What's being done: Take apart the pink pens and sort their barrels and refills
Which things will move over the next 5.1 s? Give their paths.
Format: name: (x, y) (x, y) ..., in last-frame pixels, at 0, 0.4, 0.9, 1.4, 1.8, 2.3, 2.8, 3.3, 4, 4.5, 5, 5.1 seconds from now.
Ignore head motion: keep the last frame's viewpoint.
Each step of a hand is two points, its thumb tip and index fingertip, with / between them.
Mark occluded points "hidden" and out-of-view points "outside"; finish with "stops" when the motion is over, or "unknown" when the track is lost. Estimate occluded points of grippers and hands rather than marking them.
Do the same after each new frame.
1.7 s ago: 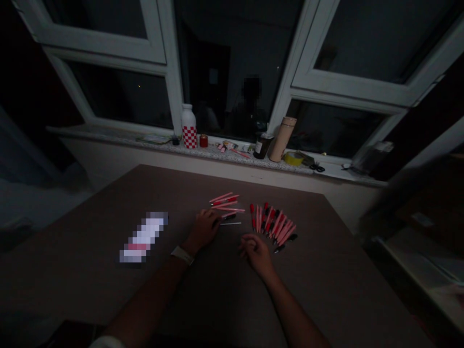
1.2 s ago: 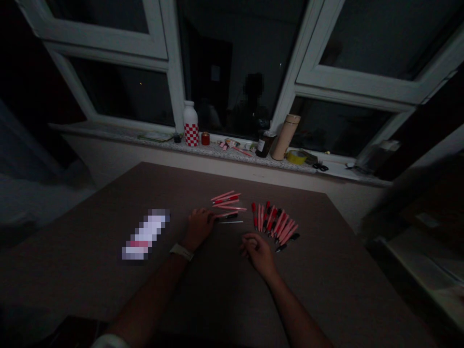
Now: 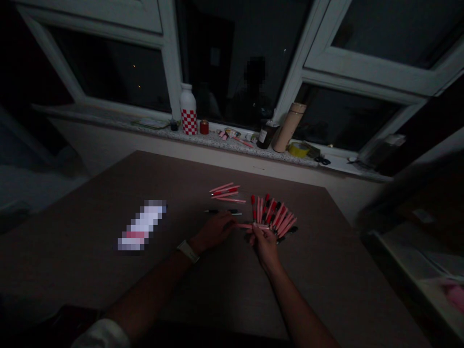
pink pen grip section: hidden hidden hidden hidden hidden hidden hidden (228, 226) (215, 211) hidden hidden hidden
left hand: (237, 225)/(237, 225) (237, 225)/(238, 224) (237, 225)/(238, 225) (238, 227)/(239, 225) (236, 230)/(236, 228) (232, 232)/(233, 230) (229, 231)/(230, 229) (225, 226)/(228, 226) (219, 215)/(219, 210) (219, 217)/(218, 218) (223, 224)/(221, 222) (223, 223)/(222, 223)
right hand: (254, 224)/(250, 231) (254, 225)/(250, 228) (254, 225)/(251, 227) (255, 226)/(250, 228) (247, 228)/(245, 230) (242, 227)/(241, 229) (243, 228)/(241, 232) (245, 230)/(244, 231) (247, 220)/(246, 222) (245, 221)/(245, 224) stops

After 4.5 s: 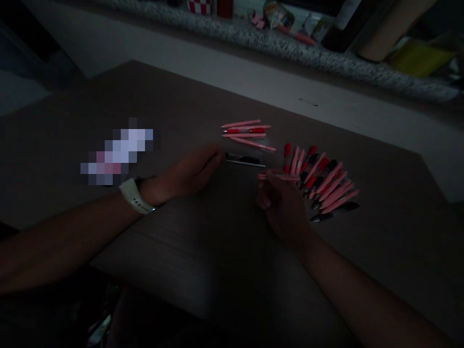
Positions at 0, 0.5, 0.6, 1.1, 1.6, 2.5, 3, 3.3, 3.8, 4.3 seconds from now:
pink pen barrel: (279, 177) (276, 175) (277, 175) (273, 177) (269, 180) (272, 178) (275, 180) (283, 180) (278, 186) (289, 188)
pink pen grip section: hidden hidden hidden (225, 170) (226, 172) (217, 158) hidden hidden hidden hidden
white pen refill: (244, 163) (244, 163) (244, 163) (244, 163) (244, 163) (244, 163) (244, 166) (247, 153) (259, 170) (265, 168)
left hand: (221, 160)/(223, 162) (229, 173)/(228, 170) (229, 172)/(228, 171) (233, 174)/(232, 172) (234, 178)/(235, 176) (225, 162)/(227, 159) (226, 161)/(227, 161) (223, 152)/(223, 153) (230, 162)/(233, 161) (230, 162)/(234, 162)
right hand: (267, 173)/(265, 178) (261, 172)/(259, 176) (262, 172)/(259, 176) (253, 176)/(255, 166) (246, 179)/(250, 170) (252, 177)/(256, 167) (259, 171)/(258, 166) (275, 166)/(264, 167) (263, 170)/(258, 173) (277, 166)/(268, 177)

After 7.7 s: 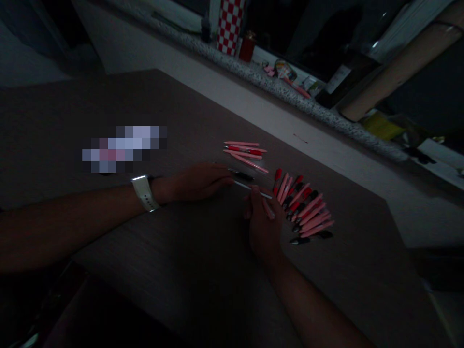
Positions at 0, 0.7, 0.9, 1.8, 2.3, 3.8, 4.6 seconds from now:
white pen refill: (252, 189) (253, 190) (250, 190) (252, 190) (253, 189) (256, 190) (259, 198)
left hand: (232, 183)/(232, 185) (230, 183)/(240, 179) (230, 183)/(241, 179) (228, 187)/(233, 181) (227, 181)/(226, 177) (227, 180)/(231, 177) (227, 193)/(231, 187)
right hand: (256, 189)/(248, 198) (257, 189)/(247, 201) (254, 190)/(246, 198) (256, 189)/(245, 193) (258, 189)/(247, 195) (263, 187)/(248, 194) (245, 192)/(240, 195)

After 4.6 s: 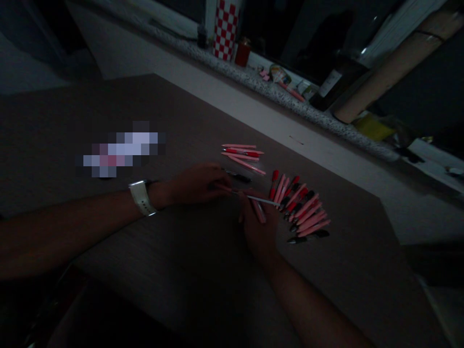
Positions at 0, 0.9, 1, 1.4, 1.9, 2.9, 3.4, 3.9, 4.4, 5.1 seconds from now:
pink pen grip section: (225, 189) (225, 190) (225, 190) (225, 190) (226, 191) (227, 192) (226, 191) (226, 192) (217, 182) (230, 182)
white pen refill: (257, 199) (257, 199) (257, 199) (257, 199) (259, 201) (262, 200) (258, 199) (256, 203) (267, 198) (268, 198)
left hand: (226, 195)/(229, 189) (227, 198)/(228, 190) (227, 199)/(227, 190) (228, 198)/(228, 190) (228, 199)/(229, 192) (229, 198)/(229, 193) (228, 200)/(228, 192) (227, 197)/(228, 191) (225, 186)/(224, 183) (221, 181)/(220, 178)
right hand: (242, 194)/(238, 197) (242, 196)/(239, 195) (242, 196)/(239, 194) (242, 195)/(238, 194) (243, 196)/(237, 195) (245, 195)/(241, 195) (242, 196)/(237, 194) (239, 197)/(237, 197) (250, 193)/(250, 195) (251, 193)/(249, 195)

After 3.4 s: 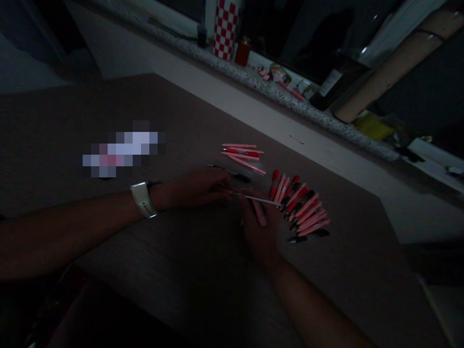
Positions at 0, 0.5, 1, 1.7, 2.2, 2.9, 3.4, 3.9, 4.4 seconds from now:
pink pen barrel: (259, 212) (259, 215) (267, 210) (266, 210) (267, 208) stops
pink pen grip section: (226, 190) (226, 192) (217, 182) (230, 182) (234, 187) (225, 179) (224, 168) (221, 182) (213, 156)
white pen refill: (258, 199) (257, 203) (267, 198) (268, 197) (270, 197) (269, 197) (271, 197) stops
left hand: (229, 199)/(228, 191) (227, 196)/(229, 191) (225, 186)/(224, 183) (221, 180)/(221, 178) (223, 187)/(224, 182) (221, 181)/(224, 179) (223, 174)/(221, 173) (229, 188)/(226, 183) (216, 156)/(220, 160)
right hand: (242, 196)/(237, 194) (240, 197)/(237, 197) (251, 193)/(250, 195) (251, 192)/(249, 195) (254, 192)/(251, 194) (254, 192)/(252, 194) (257, 192)/(255, 194) stops

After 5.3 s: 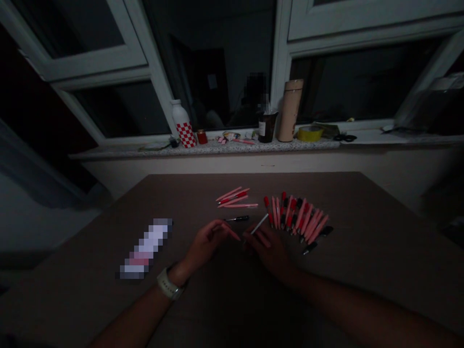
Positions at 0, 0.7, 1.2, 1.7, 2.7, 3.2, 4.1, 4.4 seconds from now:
pink pen grip section: (231, 232) (240, 234) (239, 233) (239, 233) (240, 235) (240, 235) (244, 228) (242, 230)
left hand: (228, 230)/(230, 231) (216, 227)/(211, 231) (219, 237)/(219, 237) (214, 236)/(214, 238) (197, 299)/(184, 299) (191, 295)/(184, 300) (234, 230)/(234, 226) (233, 231)/(230, 226)

